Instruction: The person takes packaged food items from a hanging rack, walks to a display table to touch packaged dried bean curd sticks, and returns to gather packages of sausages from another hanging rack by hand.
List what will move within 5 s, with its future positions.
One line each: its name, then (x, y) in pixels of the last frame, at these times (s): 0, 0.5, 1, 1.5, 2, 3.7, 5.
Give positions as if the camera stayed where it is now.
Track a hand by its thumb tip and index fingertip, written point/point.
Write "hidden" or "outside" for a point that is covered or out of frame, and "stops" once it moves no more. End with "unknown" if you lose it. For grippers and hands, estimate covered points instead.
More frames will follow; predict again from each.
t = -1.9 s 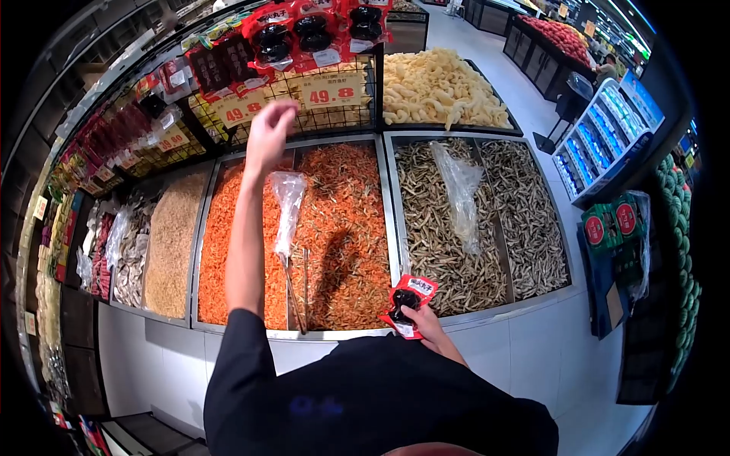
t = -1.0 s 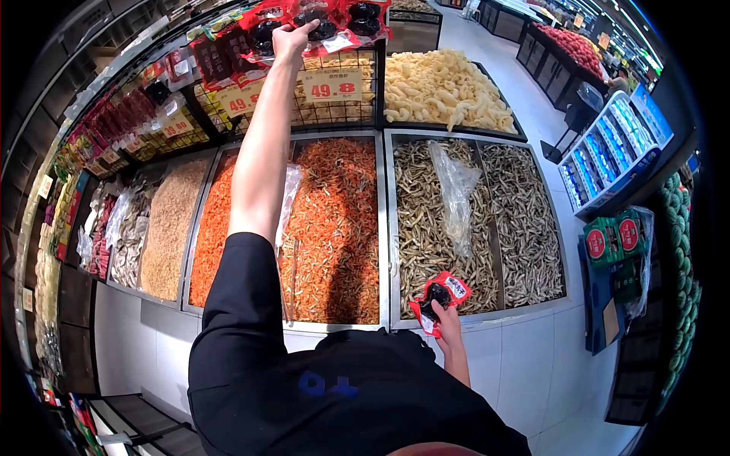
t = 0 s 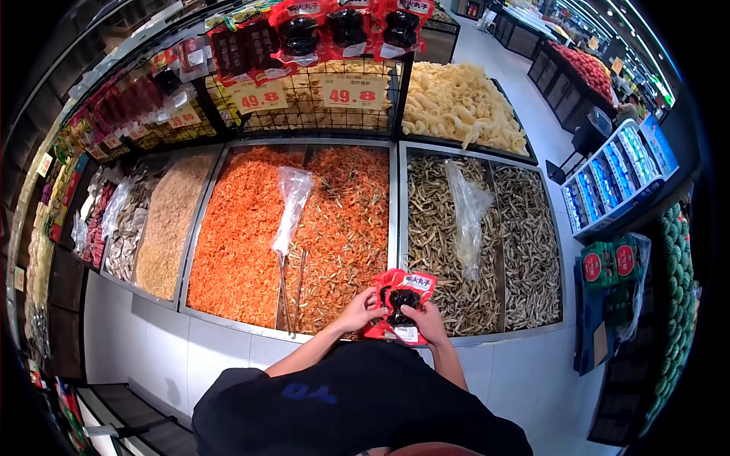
red pack of dark meatballs: (408, 304) (420, 310) (427, 310) (431, 312) (414, 310) (438, 317) (436, 311)
red pack of dark meatballs: (387, 303) (398, 317) (404, 318) (406, 316) hidden hidden hidden
red pack of dark meatballs: (300, 33) (300, 33) (303, 32) (356, 198) (390, 309) hidden hidden
red pack of dark meatballs: hidden hidden hidden (302, 31) (302, 31) (283, 40) (287, 37)
left hand: (387, 311)/(389, 292) (334, 188)/(333, 173) (309, 33)/(296, 34) (357, 209)/(352, 188) (392, 311)/(395, 300) (270, 34)/(279, 48) (294, 29)/(286, 7)
right hand: (404, 310)/(403, 301) (419, 316)/(416, 306) (427, 316)/(424, 305) (428, 319)/(429, 302) (408, 316)/(409, 302) (444, 325)/(427, 324) (439, 322)/(423, 321)

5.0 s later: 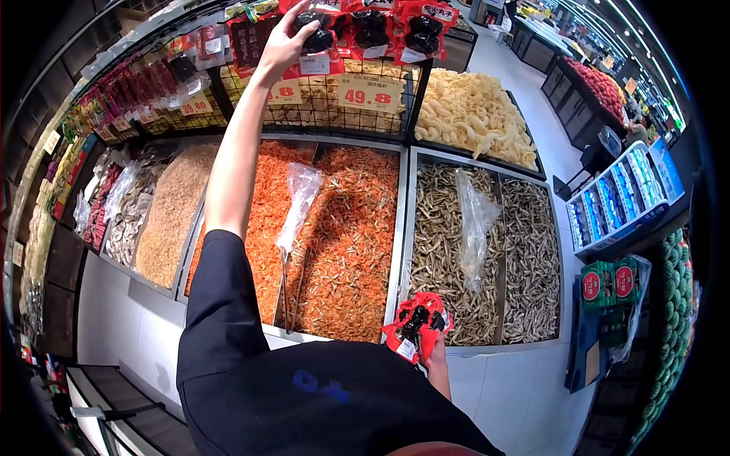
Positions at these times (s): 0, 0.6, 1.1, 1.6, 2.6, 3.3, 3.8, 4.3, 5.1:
red pack of dark meatballs: (436, 319) (435, 322) (422, 323) (412, 317) (435, 323) (430, 323) (430, 325) (415, 319) (433, 322)
red pack of dark meatballs: hidden hidden hidden hidden (410, 330) (405, 330) (405, 330) (395, 318) (421, 112)
red pack of dark meatballs: hidden hidden hidden hidden (374, 54) (370, 32) stops
left hand: (318, 25)/(311, 2) (325, 41)/(312, 16) (397, 319)/(399, 305) (383, 316)/(382, 293) (368, 55)/(366, 35) (372, 27)/(361, 6) (375, 79)/(367, 51) (398, 322)/(404, 309) (431, 109)/(426, 78)
right hand: (438, 330)/(422, 328) (437, 331)/(420, 328) (420, 329)/(408, 321) (408, 324)/(400, 315) (432, 333)/(423, 322) (426, 332)/(419, 322) (426, 334)/(418, 325) (410, 327)/(405, 321) (438, 324)/(433, 315)

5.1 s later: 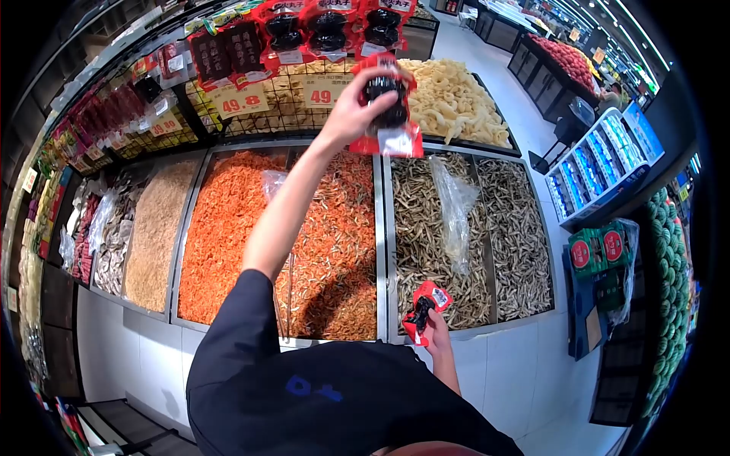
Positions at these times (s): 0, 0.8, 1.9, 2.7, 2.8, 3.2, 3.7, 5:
red pack of dark meatballs: (425, 310) (427, 310) (357, 243) (274, 31) stops
red pack of dark meatballs: (386, 104) (385, 36) stops
left hand: (395, 100)/(387, 70) (401, 32)/(390, 5) (353, 248)/(353, 223) (282, 34)/(264, 8) (282, 32)/(264, 7) (280, 27)/(271, 7) (274, 65)/(249, 36) (300, 409)/(306, 410)
right hand: (430, 311)/(424, 303) (431, 309)/(423, 304) (412, 296)/(403, 286) (418, 303)/(410, 296) (419, 303)/(411, 296) (421, 303)/(413, 295) (415, 305)/(407, 298) (332, 305)/(335, 314)

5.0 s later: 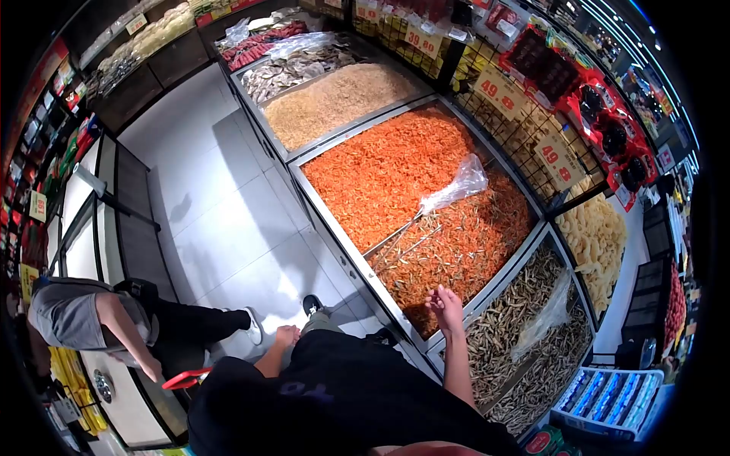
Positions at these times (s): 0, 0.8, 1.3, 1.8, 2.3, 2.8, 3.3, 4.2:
long red sausage pack: hidden hidden hidden outside outside outside (306, 19) (306, 103)
left hand: (295, 325)/(298, 331) (278, 204)/(280, 211) (292, 74)/(294, 80) outside outside outside (311, 25)/(318, 28) outside
right hand: (441, 288)/(435, 295) (306, 222)/(308, 225) (328, 143)/(331, 147) (348, 147)/(352, 147) (291, 135)/(295, 137) (296, 131)/(303, 131) (301, 90)/(307, 91) (314, 111)/(317, 111)

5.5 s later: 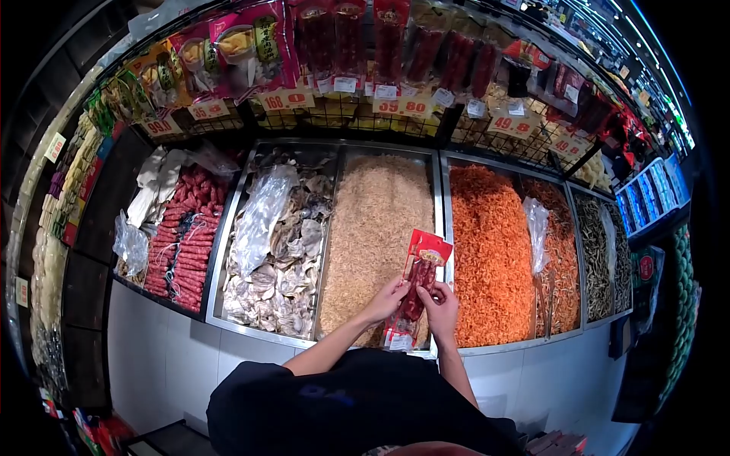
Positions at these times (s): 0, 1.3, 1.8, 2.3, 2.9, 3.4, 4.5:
long red sausage pack: (411, 292) (428, 313) (421, 311) (415, 305) hidden hidden hidden
long red sausage pack: (420, 286) (436, 310) (430, 307) (425, 300) hidden hidden hidden
long red sausage pack: (317, 40) (316, 37) (319, 54) (370, 228) (406, 297) (427, 301) (438, 306)
left hand: (409, 288)/(416, 280) (330, 41)/(312, 40) (324, 38)/(313, 43) (376, 227)/(381, 219) (392, 276)/(403, 272) (394, 225)/(386, 216) (357, 44)/(345, 44)
right hand: (420, 292)/(424, 286) (442, 307)/(442, 293) (437, 304)/(436, 291) (431, 299)/(437, 278) (407, 297)/(412, 282) (431, 299)/(427, 285) (445, 301)/(439, 290)

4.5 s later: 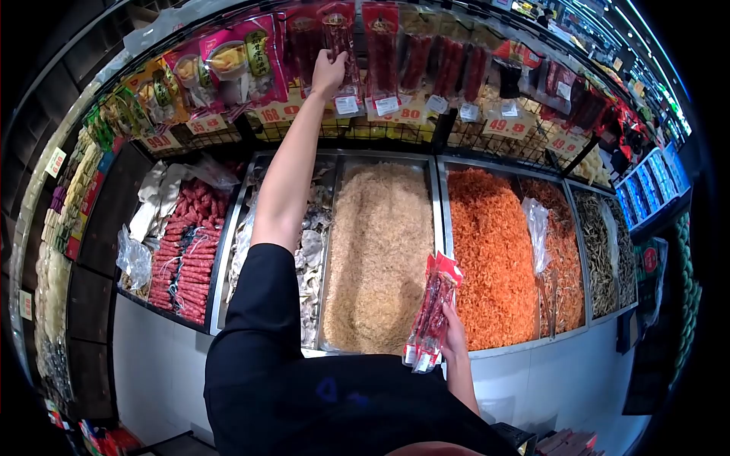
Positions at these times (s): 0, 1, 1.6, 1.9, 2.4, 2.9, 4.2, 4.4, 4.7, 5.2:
long red sausage pack: (341, 57) (412, 293) (440, 308) (447, 315) (449, 320) hidden hidden hidden hidden hidden
long red sausage pack: (382, 57) (382, 57) (382, 57) (379, 48) (377, 86) (425, 303) (456, 313) (453, 317) (452, 319) (437, 303)
long red sausage pack: hidden (343, 48) (343, 48) (343, 48) (343, 48) (343, 48) (345, 42) (350, 44) (354, 69) (396, 268)
left hand: (348, 54)/(336, 55) (397, 282)/(409, 278) (391, 195)/(384, 184) (389, 60)/(363, 49) (382, 66)/(378, 65) (408, 278)/(413, 273) (352, 60)/(327, 52) (354, 61)/(330, 56) (329, 66)/(335, 70) (392, 278)/(395, 266)
right hand: (446, 306)/(439, 296) (410, 296)/(416, 285) (445, 301)/(424, 295) (452, 307)/(432, 296) (454, 313)/(436, 300) (427, 302)/(424, 290) (465, 307)/(443, 293) (459, 311)/(443, 299) (457, 313)/(440, 300) (435, 305)/(426, 288)

